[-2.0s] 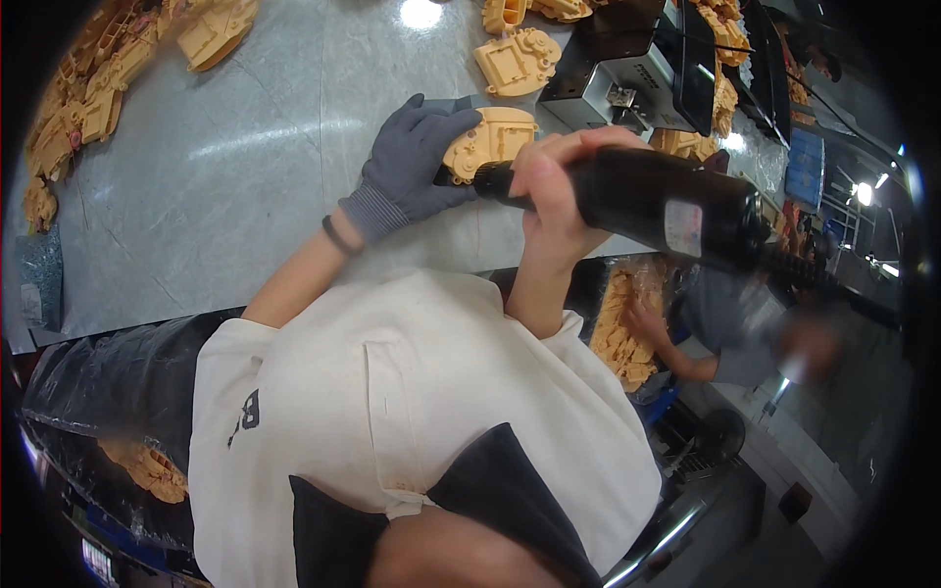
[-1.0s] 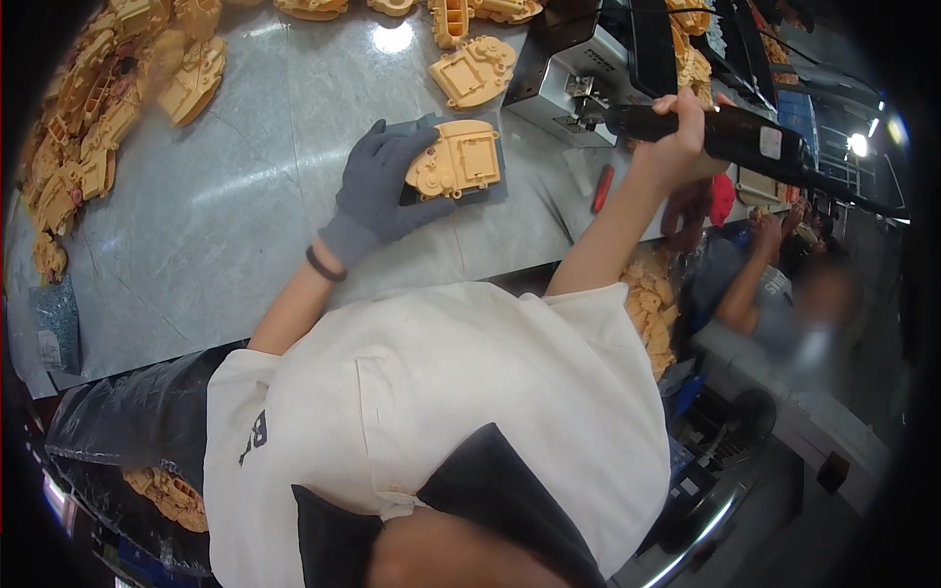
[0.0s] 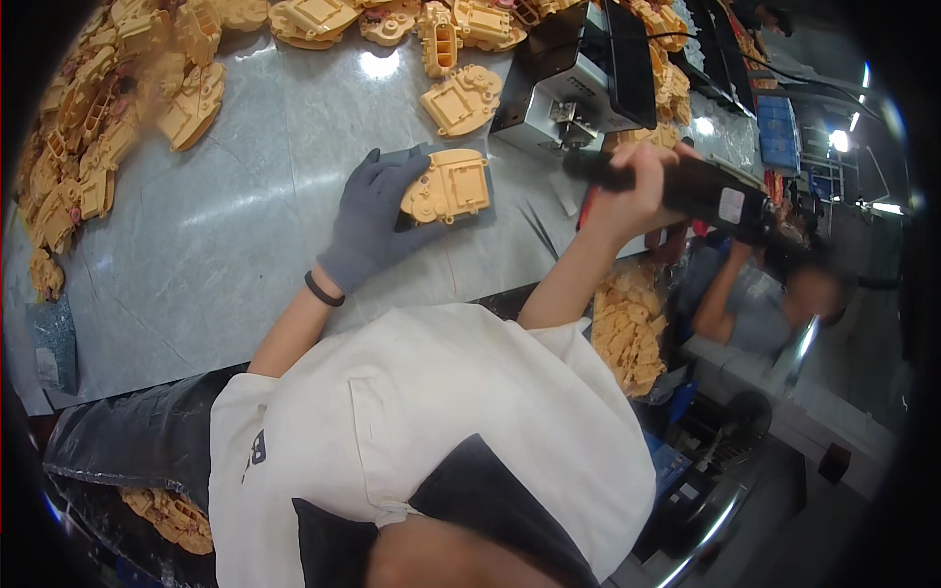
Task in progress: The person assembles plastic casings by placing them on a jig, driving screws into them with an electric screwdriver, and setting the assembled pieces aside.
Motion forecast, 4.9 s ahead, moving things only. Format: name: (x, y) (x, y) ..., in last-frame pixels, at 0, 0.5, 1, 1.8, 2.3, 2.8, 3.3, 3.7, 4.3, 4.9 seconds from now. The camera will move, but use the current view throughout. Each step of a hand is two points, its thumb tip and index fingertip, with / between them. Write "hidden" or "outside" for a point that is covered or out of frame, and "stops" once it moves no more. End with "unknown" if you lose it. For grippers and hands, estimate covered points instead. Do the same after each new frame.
black electric screwdriver: (673, 185) (659, 165) (582, 129) (541, 99) (654, 200) (660, 239) (668, 281) (613, 212) (609, 224) (624, 236)
yellow-orange plastic casing: (460, 100) (460, 100) (460, 100) (460, 100) (460, 100) (460, 100) (466, 83) (443, 196) (461, 202) (471, 185)
left hand: (440, 224)/(429, 162) (441, 218)/(429, 155) (440, 223)/(426, 154) (440, 221)/(427, 156) (427, 172)/(407, 131) (208, 171)/(295, 104) (476, 112)/(456, 38) (395, 204)/(366, 164) (438, 226)/(470, 177) (458, 210)/(481, 146)
right hand: (645, 143)/(680, 144) (621, 136)/(650, 129) (494, 117)/(537, 81) (453, 102)/(485, 83) (671, 180)/(694, 163) (666, 218)/(684, 203) (677, 260)/(693, 251) (590, 184)/(617, 174) (587, 195)/(611, 183) (615, 208)/(633, 203)

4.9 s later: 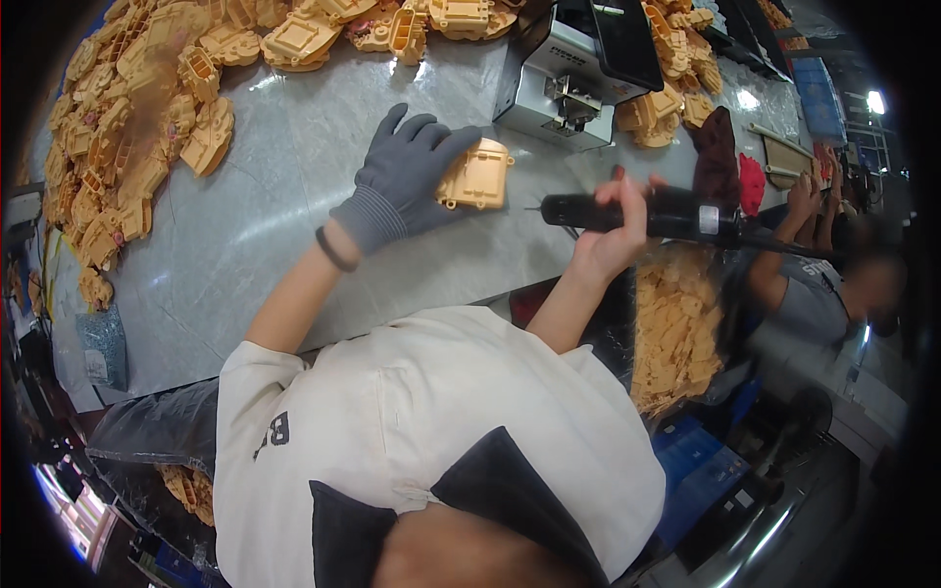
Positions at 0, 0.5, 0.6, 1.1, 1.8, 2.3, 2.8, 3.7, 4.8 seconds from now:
black electric screwdriver: (644, 213) (660, 210) (683, 208) (669, 86) (664, 128) (601, 171) (587, 152) (599, 169) (535, 172)
yellow-orange plastic casing: (470, 175) (454, 167) (452, 170) (450, 170) (456, 170) (454, 168) stops
left hand: (463, 202)/(476, 134) (456, 218)/(454, 127) (463, 211)/(467, 120) (438, 211)/(425, 149) stops
right hand: (628, 182)/(651, 176) (644, 174)/(671, 167) (672, 166)/(705, 159) (614, 61)/(644, 50) (620, 96)/(647, 85) (533, 152)/(577, 116) (504, 146)/(541, 113) (540, 147)/(591, 99) (463, 170)/(498, 126)

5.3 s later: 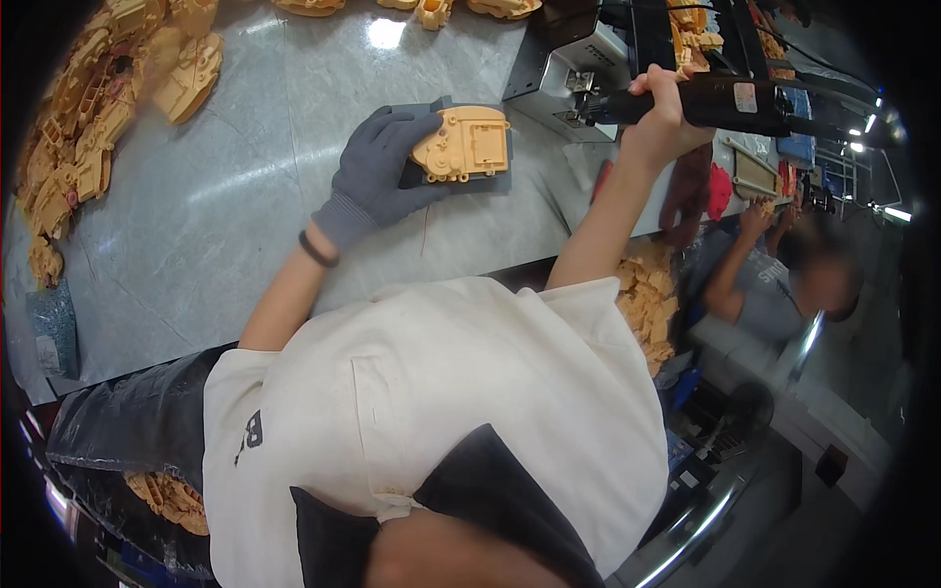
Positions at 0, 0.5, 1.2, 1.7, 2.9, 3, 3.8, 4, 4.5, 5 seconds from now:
black electric screwdriver: (688, 104) (629, 101) (577, 49) (579, 56) (468, 94) (473, 93) (530, 165) (544, 170) (474, 98) (440, 97)
yellow-orange plastic casing: (462, 144) (463, 146) (460, 146) (458, 147) hidden hidden hidden hidden (552, 176) (552, 176)
left hand: (442, 186)/(438, 122) (447, 185)/(443, 121) (445, 185)/(442, 120) (443, 185)/(441, 122) (544, 54)/(575, 41) (546, 54)/(577, 41) (618, 33)/(612, 22) (659, 61)/(661, 27) (606, 211)/(657, 142) (586, 146)/(629, 87)
right hand: (661, 72)/(685, 70) (549, 65)/(596, 35) (485, 43)/(524, 17) (497, 51)/(532, 19) (474, 192)/(403, 33) (472, 188)/(397, 28) (496, 292)/(400, 68) (490, 307)/outside (440, 296)/outside (446, 261)/(259, 6)

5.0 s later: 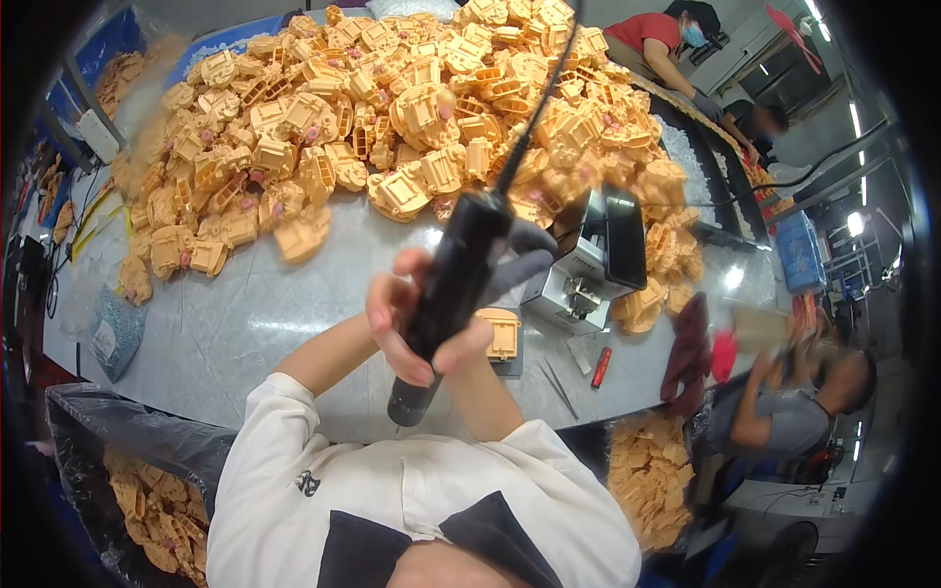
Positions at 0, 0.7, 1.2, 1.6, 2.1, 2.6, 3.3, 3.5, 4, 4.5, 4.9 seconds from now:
black electric screwdriver: (453, 298) (456, 290) (451, 309) (445, 318) (428, 273) (430, 293) (422, 302) (419, 280) (421, 295) (406, 319) (398, 304)
left hand: (532, 323)/(553, 286) (554, 341)/(570, 312) (536, 347)/(549, 325) (529, 326)/(539, 306) (546, 305)/(554, 289) (556, 269)/(568, 216) (590, 296)/(606, 270) (570, 317)/(584, 292) (554, 259)/(554, 237) (562, 257)/(578, 240) (558, 324)/(569, 305)
right hand: (451, 373)/(391, 246) (453, 347)/(384, 219) (448, 376)/(375, 243) (442, 391)/(372, 245) (420, 345)/(379, 182) (435, 373)/(363, 224) (439, 380)/(356, 233) (422, 332)/(369, 199) (427, 362)/(357, 231) (426, 385)/(337, 294) (409, 365)/(349, 286)

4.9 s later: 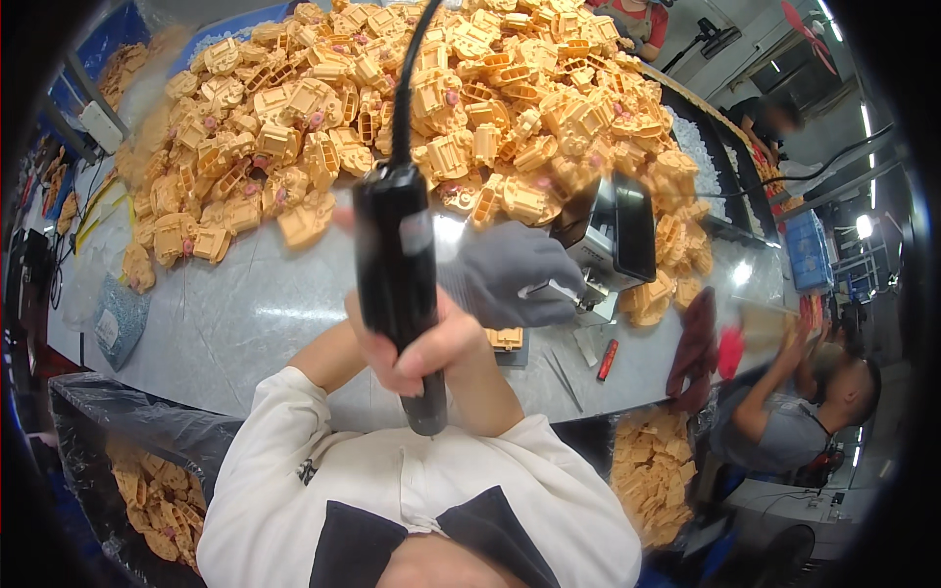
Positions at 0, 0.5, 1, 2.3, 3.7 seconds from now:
black electric screwdriver: (400, 291) (425, 274) (407, 295) (414, 305) (434, 265)
left hand: (565, 315)/(577, 296) (565, 290)/(574, 270) (545, 212)/(573, 206) (560, 216)/(577, 213) (558, 291)/(572, 268)
right hand: (410, 354)/(350, 272) (420, 317)/(370, 203) (414, 357)/(379, 317) (436, 370)/(361, 260) (440, 298)/(383, 208)

